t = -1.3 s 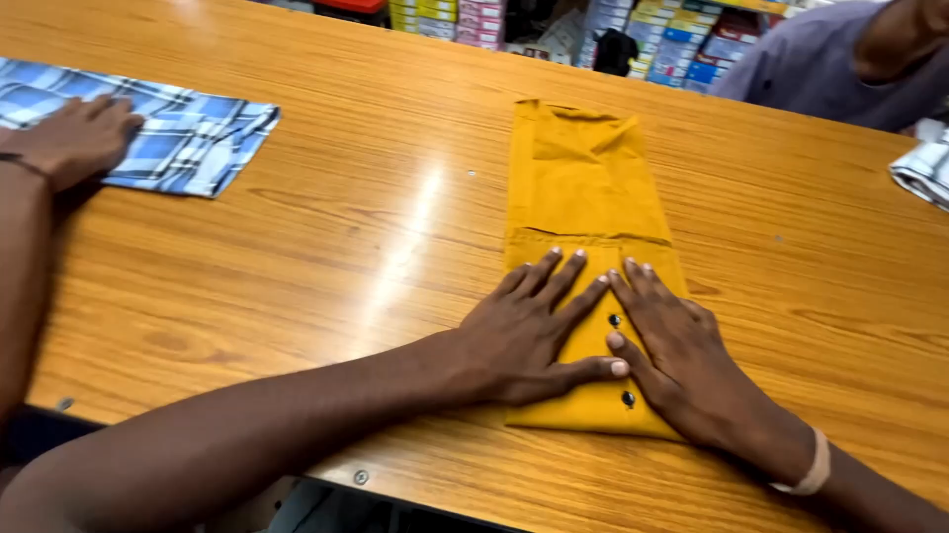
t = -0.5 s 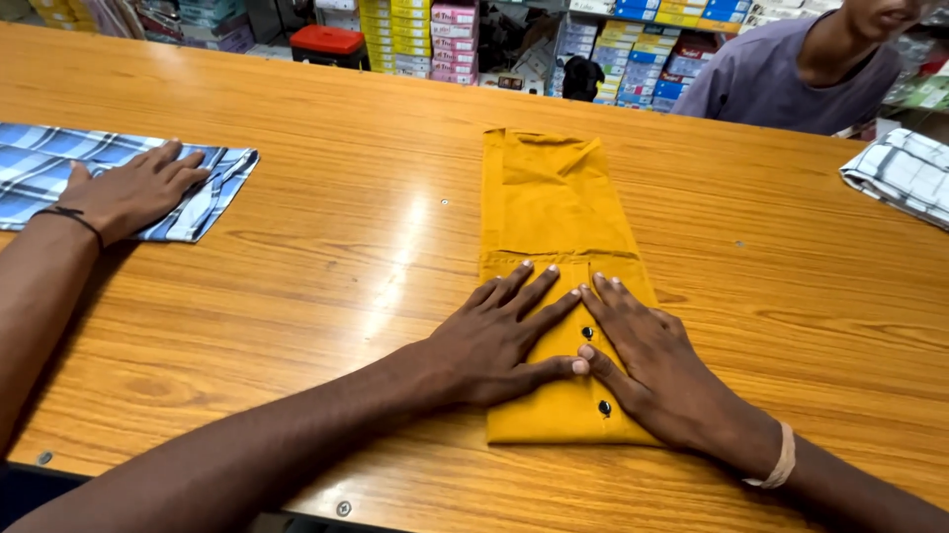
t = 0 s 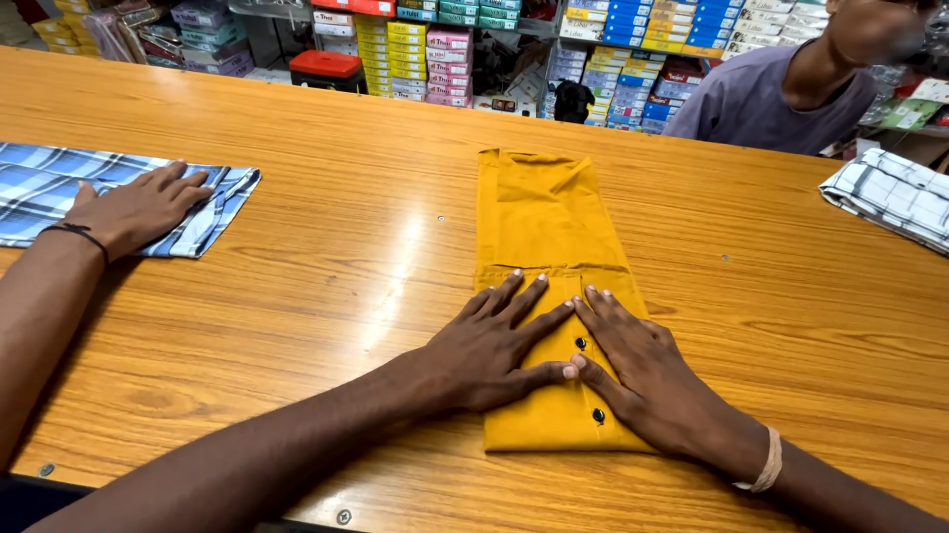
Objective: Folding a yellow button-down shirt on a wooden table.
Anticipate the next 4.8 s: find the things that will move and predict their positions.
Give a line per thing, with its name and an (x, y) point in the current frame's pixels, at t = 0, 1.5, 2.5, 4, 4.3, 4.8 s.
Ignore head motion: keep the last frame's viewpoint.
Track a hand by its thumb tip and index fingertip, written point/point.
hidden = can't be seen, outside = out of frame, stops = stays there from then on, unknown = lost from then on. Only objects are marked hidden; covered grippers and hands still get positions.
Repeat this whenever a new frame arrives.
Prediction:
left hand: (573, 374)/(568, 300) (573, 375)/(568, 297) (571, 371)/(566, 297) (584, 389)/(558, 287) (575, 371)/(548, 279) (584, 377)/(549, 283)
right hand: (577, 365)/(578, 296) (581, 365)/(582, 299) (576, 362)/(580, 297) (585, 359)/(584, 293) (605, 322)/(624, 268) (588, 343)/(585, 287)

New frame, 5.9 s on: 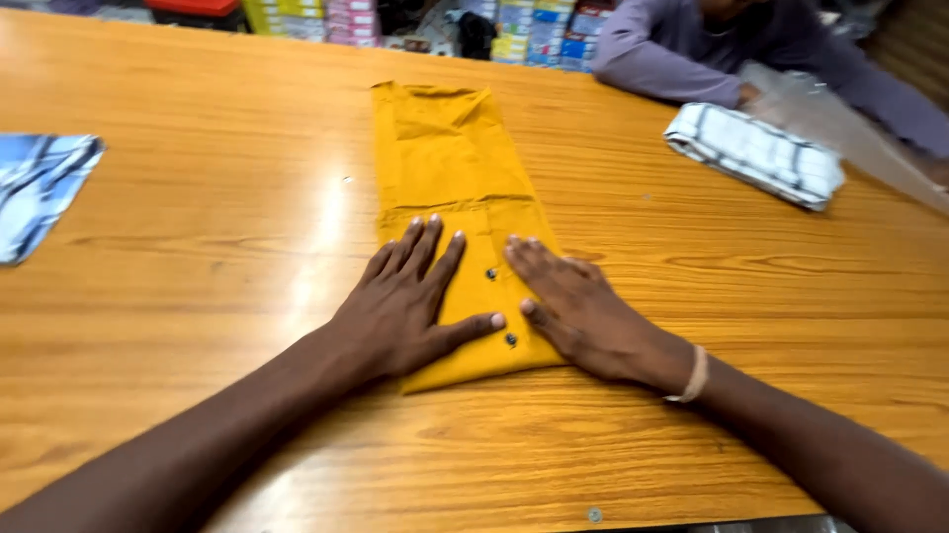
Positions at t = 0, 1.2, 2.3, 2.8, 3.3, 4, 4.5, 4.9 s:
left hand: (495, 322)/(451, 233) (498, 342)/(470, 244) (498, 351)/(472, 253) (490, 344)/(456, 236) (485, 326)/(438, 225) (486, 326)/(440, 226) (494, 331)/(455, 236) (504, 411)/(473, 262)
right hand: (521, 305)/(511, 246) (514, 321)/(508, 252) (508, 347)/(485, 267) (509, 328)/(488, 263) (523, 298)/(520, 244) (639, 222)/(598, 161) (511, 334)/(486, 269) (518, 314)/(491, 267)

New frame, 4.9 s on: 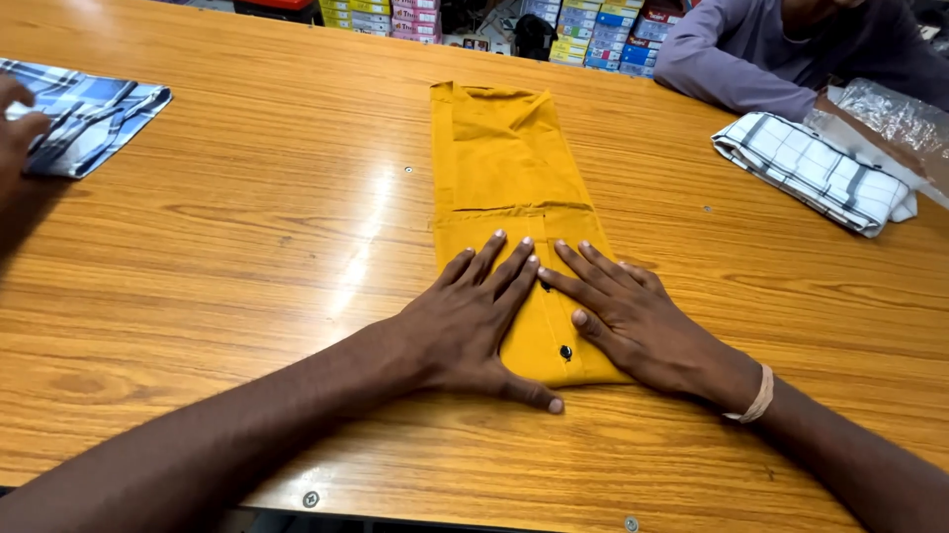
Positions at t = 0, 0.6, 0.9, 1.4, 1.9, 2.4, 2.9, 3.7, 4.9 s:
yellow button-down shirt: (520, 237) (518, 230) (518, 219) (534, 253) (599, 231) (580, 255) (538, 266) (541, 247) (518, 265)
left hand: (551, 413)/(526, 259) (557, 344)/(534, 306) (544, 298)/(529, 294) (539, 264)/(523, 297) (515, 236)/(488, 277) (537, 350)/(552, 260) (500, 283)/(477, 295) (463, 204)/(428, 154) (463, 229)/(448, 160)
right hand: (570, 315)/(544, 266) (621, 254)/(568, 243) (710, 219)/(578, 248) (605, 309)/(592, 258) (678, 222)/(656, 211) (661, 242)/(642, 231) (622, 279)/(613, 218) (626, 267)/(649, 189) (596, 273)/(584, 258)

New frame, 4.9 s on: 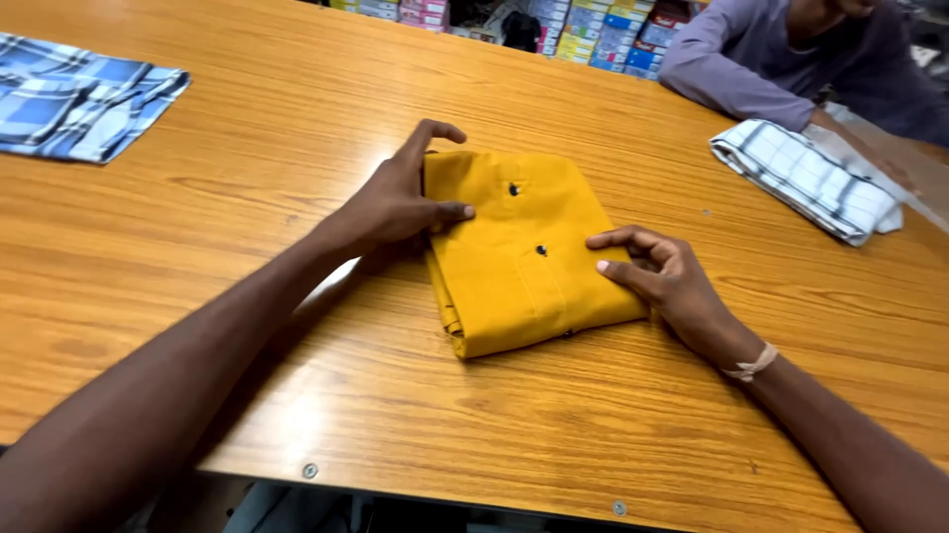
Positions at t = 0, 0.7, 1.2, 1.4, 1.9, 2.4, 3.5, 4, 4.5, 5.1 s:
left hand: (473, 213)/(461, 143) (476, 218)/(456, 145) (467, 199)/(446, 145) (469, 191)/(450, 160) (458, 176)/(434, 170) (442, 197)/(435, 164) (543, 304)/(539, 228) (547, 314)/(548, 226) (547, 360)/(547, 244) (557, 317)/(551, 244)
right hand: (604, 263)/(593, 248) (606, 261)/(596, 243) (606, 261)/(598, 245) (594, 271)/(591, 248) (540, 384)/(530, 276) (564, 353)/(540, 281) (555, 360)/(563, 247) (546, 370)/(550, 252) (587, 295)/(584, 228) (565, 300)/(571, 237)

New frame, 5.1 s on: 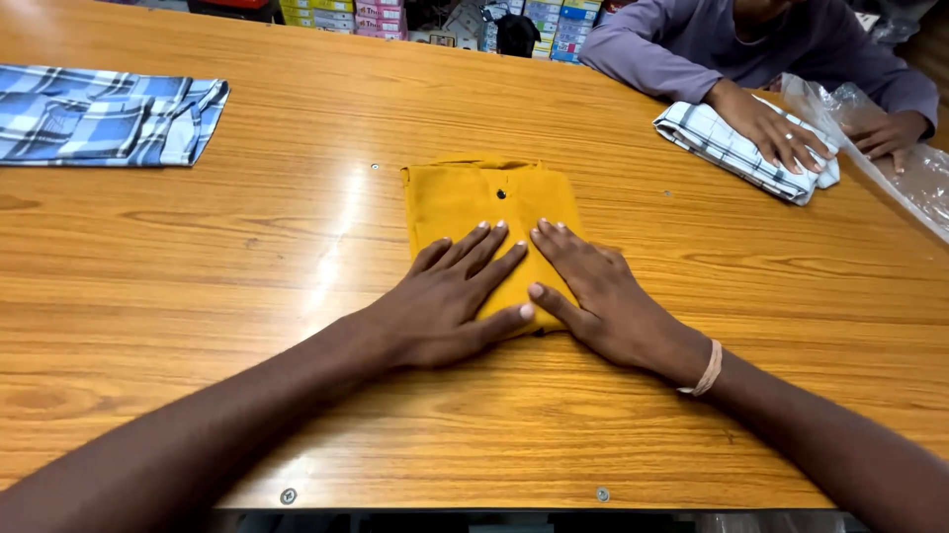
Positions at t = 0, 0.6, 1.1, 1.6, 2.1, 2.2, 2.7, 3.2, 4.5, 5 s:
yellow button-down shirt: (497, 249) (498, 254) (521, 291) (523, 281) (524, 258) (524, 257) (525, 256) (527, 264) (509, 279) (507, 275)
left hand: (529, 312)/(519, 241) (497, 277)/(474, 211) (532, 327)/(506, 238) (508, 316)/(494, 234) (480, 270)/(485, 218) (508, 296)/(509, 236) (530, 332)/(534, 259) (530, 322)/(533, 278) (506, 283)/(488, 223) (517, 300)/(500, 220)
right hand: (536, 295)/(539, 233) (516, 351)/(518, 258) (524, 310)/(522, 237) (535, 292)/(531, 228) (553, 257)/(571, 202) (548, 258)/(568, 201) (555, 268)/(556, 206) (541, 281)/(553, 210) (535, 289)/(559, 221) (514, 325)/(523, 234)

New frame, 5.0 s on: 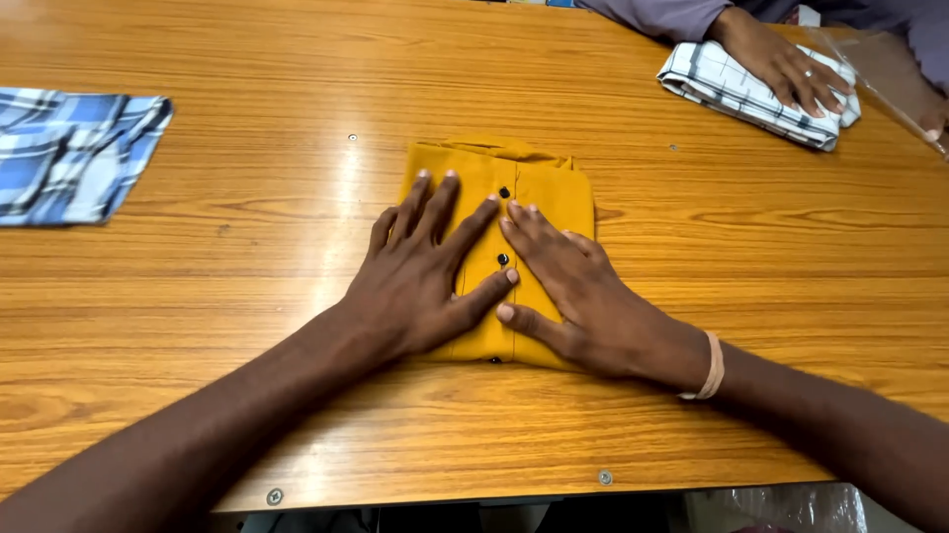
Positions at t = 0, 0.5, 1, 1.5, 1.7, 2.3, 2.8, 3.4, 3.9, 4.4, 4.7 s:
yellow button-down shirt: (497, 255) (496, 253) (499, 256) (501, 249) (501, 249) (497, 258) (510, 297) stops
left hand: (509, 281)/(488, 195) (507, 275)/(474, 194) (514, 281)/(488, 201) (496, 254)/(469, 185) (498, 263)/(477, 191) (506, 271)/(486, 197) (511, 285)/(485, 236) (509, 285)/(492, 222) (511, 284)/(475, 192) stops
right hand: (506, 307)/(512, 209) (529, 274)/(544, 194) (518, 303)/(527, 214) (516, 295)/(519, 211) (533, 265)/(538, 198) (529, 302)/(518, 224) (534, 277)/(526, 241) (535, 274)/(525, 250) (536, 274)/(530, 252) (538, 278)/(529, 256) (537, 283)/(528, 258)

